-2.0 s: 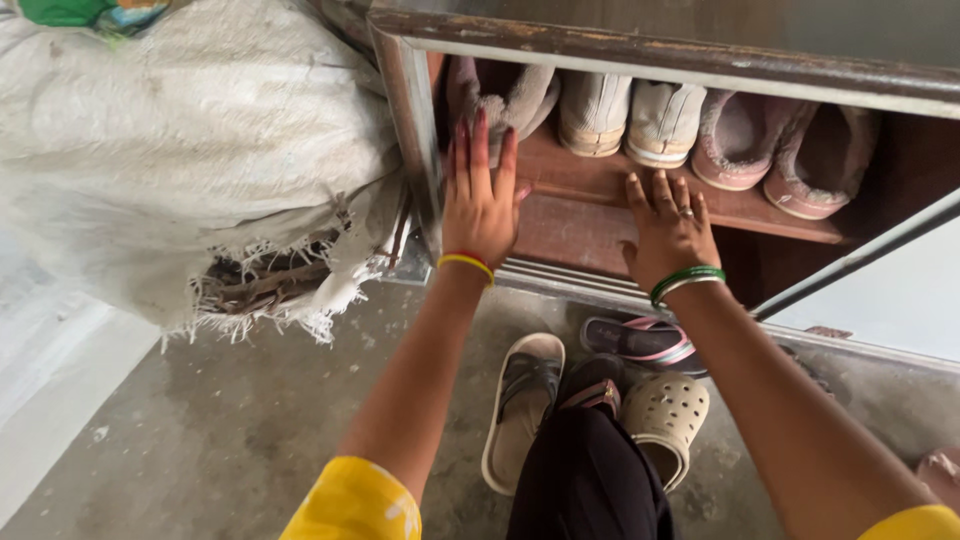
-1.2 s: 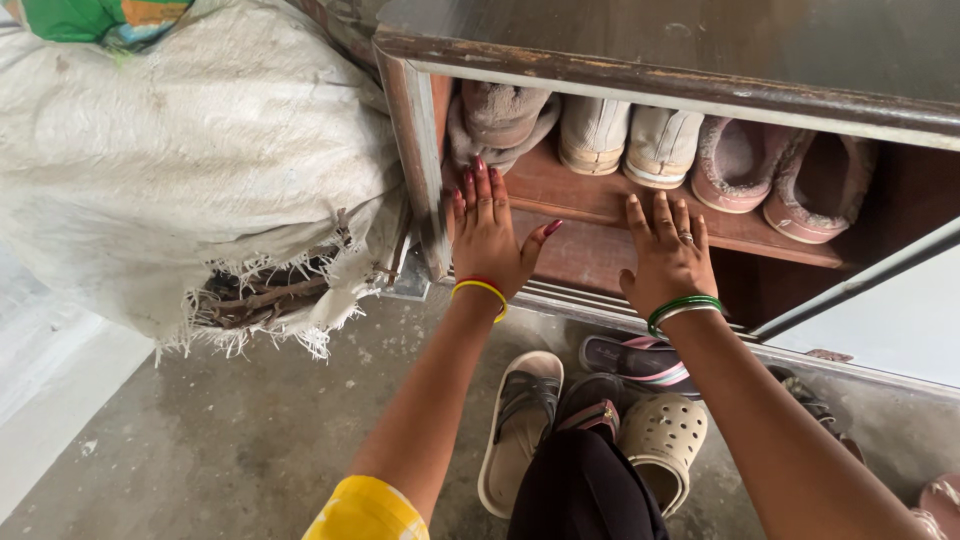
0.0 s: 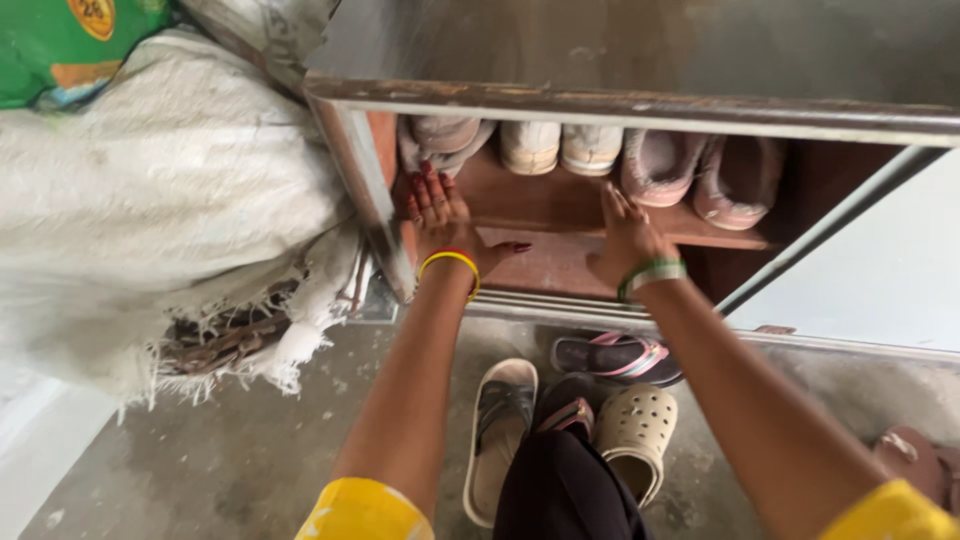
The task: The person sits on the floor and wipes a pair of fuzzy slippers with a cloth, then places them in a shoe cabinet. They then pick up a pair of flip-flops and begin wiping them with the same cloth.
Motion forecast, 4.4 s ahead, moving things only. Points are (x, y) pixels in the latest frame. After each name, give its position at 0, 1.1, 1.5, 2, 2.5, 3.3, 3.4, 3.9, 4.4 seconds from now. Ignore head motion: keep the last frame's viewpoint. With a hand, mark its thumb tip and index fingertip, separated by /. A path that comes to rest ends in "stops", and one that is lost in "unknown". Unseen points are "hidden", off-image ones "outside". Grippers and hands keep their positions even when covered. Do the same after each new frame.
cream perforated clog: (634, 441) (634, 441) (634, 441) (634, 441) (634, 441) (634, 441) (634, 441) (655, 426) (653, 427)
left hand: (527, 247)/(438, 168) (517, 256)/(429, 164) (512, 257)/(431, 165) (506, 260)/(435, 162) (513, 307)/(474, 223) (666, 500)/(673, 436) (668, 499)/(669, 446) (649, 477)/(636, 458) (664, 459)/(656, 451)
right hand: (596, 260)/(618, 175) (672, 262)/(714, 209) (740, 299)/(746, 239) (762, 318)/(761, 247) (753, 367)/(759, 295) outside/(779, 510) outside/(776, 519) outside outside

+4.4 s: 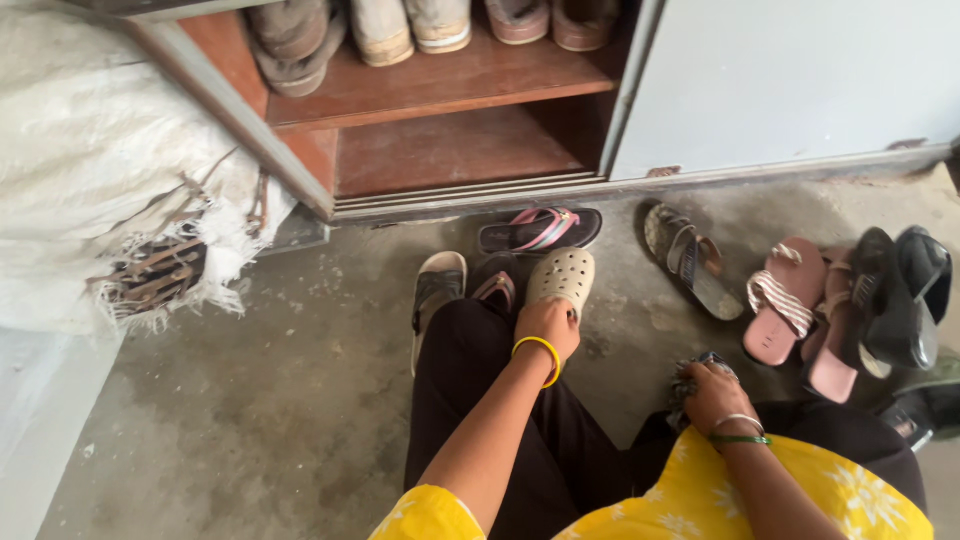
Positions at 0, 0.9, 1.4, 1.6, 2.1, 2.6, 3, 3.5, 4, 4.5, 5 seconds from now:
cream perforated clog: (557, 293) (546, 291) (554, 308) (563, 306) (686, 274) (767, 224) stops
dark flip-flop with pink straps: (540, 229) (540, 229) (540, 229) (540, 229) (540, 229) (547, 231) (561, 277) (596, 323) (594, 338) (654, 326) (649, 352)
dark flip-flop with pink straps: (497, 285) (497, 285) (494, 277) (511, 272) (583, 265) (702, 311) stops
dark checked cloth: (699, 381) (647, 375) (682, 366) (682, 366) (682, 366) (682, 366) (688, 374) (741, 360) (709, 388) (825, 312) (762, 334)
left hand: (574, 319)/(569, 316) (543, 289)/(537, 274) (506, 300)/(495, 294) (514, 295)/(506, 296) (562, 281)/(568, 270) (573, 290)/(536, 233) (575, 306)/(561, 291) (586, 332)/(575, 314) (585, 307)/(586, 310) (625, 332)/(627, 327) (614, 354)/(625, 344)
right hand: (697, 396)/(684, 373) (665, 357)/(672, 336) (570, 349)/(575, 302) (570, 334)/(581, 302) (718, 278)/(737, 268) (653, 354)/(677, 321) (674, 408)/(689, 372) (713, 368)/(738, 360) (676, 405)/(701, 379) (713, 336)/(745, 313) (682, 357)/(672, 330)

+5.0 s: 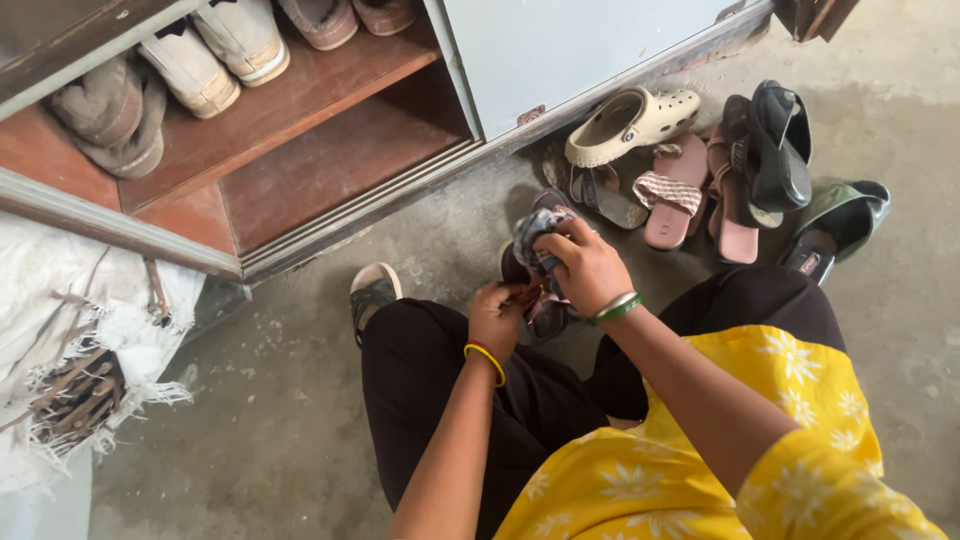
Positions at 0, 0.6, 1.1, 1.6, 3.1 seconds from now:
dark flip-flop with pink straps: (533, 288) (535, 297) (527, 297) (514, 290) (507, 282)
dark checked cloth: (540, 240) (547, 286) (563, 289) (550, 310) (538, 296)
left hand: (520, 301)/(528, 288) (526, 305)/(530, 299) (525, 307)/(526, 298) (512, 301)/(508, 294) (499, 306)/(497, 301)
right hand: (572, 280)/(552, 259) (574, 288)/(551, 279) (599, 275)/(587, 257) (553, 319)/(551, 297) (516, 326)/(513, 299)

